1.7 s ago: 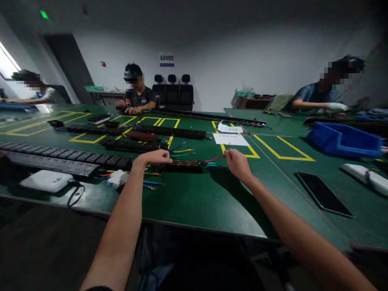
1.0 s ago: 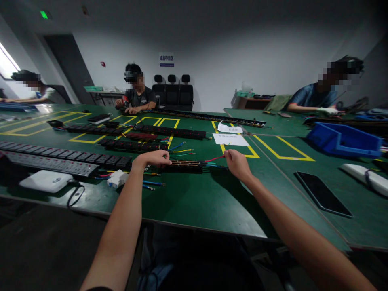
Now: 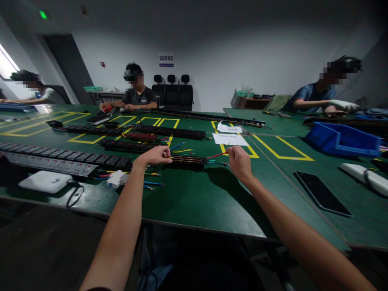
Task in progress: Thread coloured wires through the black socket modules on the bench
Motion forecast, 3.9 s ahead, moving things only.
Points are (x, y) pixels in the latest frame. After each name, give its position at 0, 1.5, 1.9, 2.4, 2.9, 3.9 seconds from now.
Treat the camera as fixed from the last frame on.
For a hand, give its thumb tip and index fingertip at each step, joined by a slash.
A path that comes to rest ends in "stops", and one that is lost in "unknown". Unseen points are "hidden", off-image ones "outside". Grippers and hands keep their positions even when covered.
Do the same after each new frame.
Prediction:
left hand: (172, 160)/(170, 158) (168, 159)/(166, 157) (172, 151)/(165, 153) (180, 152)/(174, 154) (189, 157)/(185, 155) (203, 165)/(199, 156)
right hand: (229, 149)/(226, 154) (221, 153)/(221, 160) (220, 157)/(221, 162) (220, 165)/(220, 169) stops

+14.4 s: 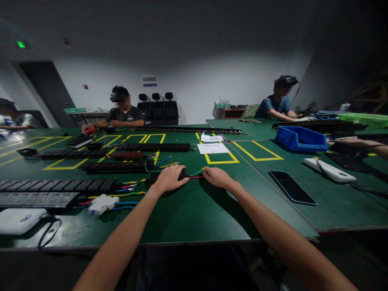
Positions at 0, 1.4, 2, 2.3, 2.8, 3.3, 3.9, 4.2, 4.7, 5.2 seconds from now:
right hand: (204, 173)/(206, 176) (204, 173)/(206, 176) (201, 164)/(202, 168) (213, 155)/(212, 161) (207, 162)/(208, 170) (199, 168)/(193, 166) (196, 179)/(187, 168) (195, 178)/(186, 172) stops

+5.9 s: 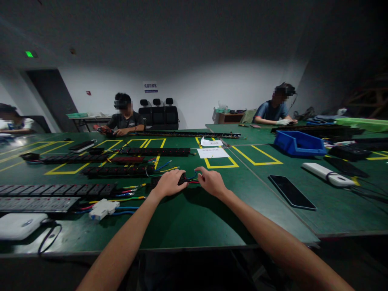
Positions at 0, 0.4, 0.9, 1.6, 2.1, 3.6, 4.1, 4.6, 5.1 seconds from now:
right hand: (199, 175)/(196, 170) (203, 167)/(204, 168) (199, 170)/(200, 174) (205, 170)/(208, 177) (205, 170)/(208, 177) (201, 168)/(199, 177) (201, 171)/(199, 180) (198, 175)/(200, 184) (196, 180)/(199, 188)

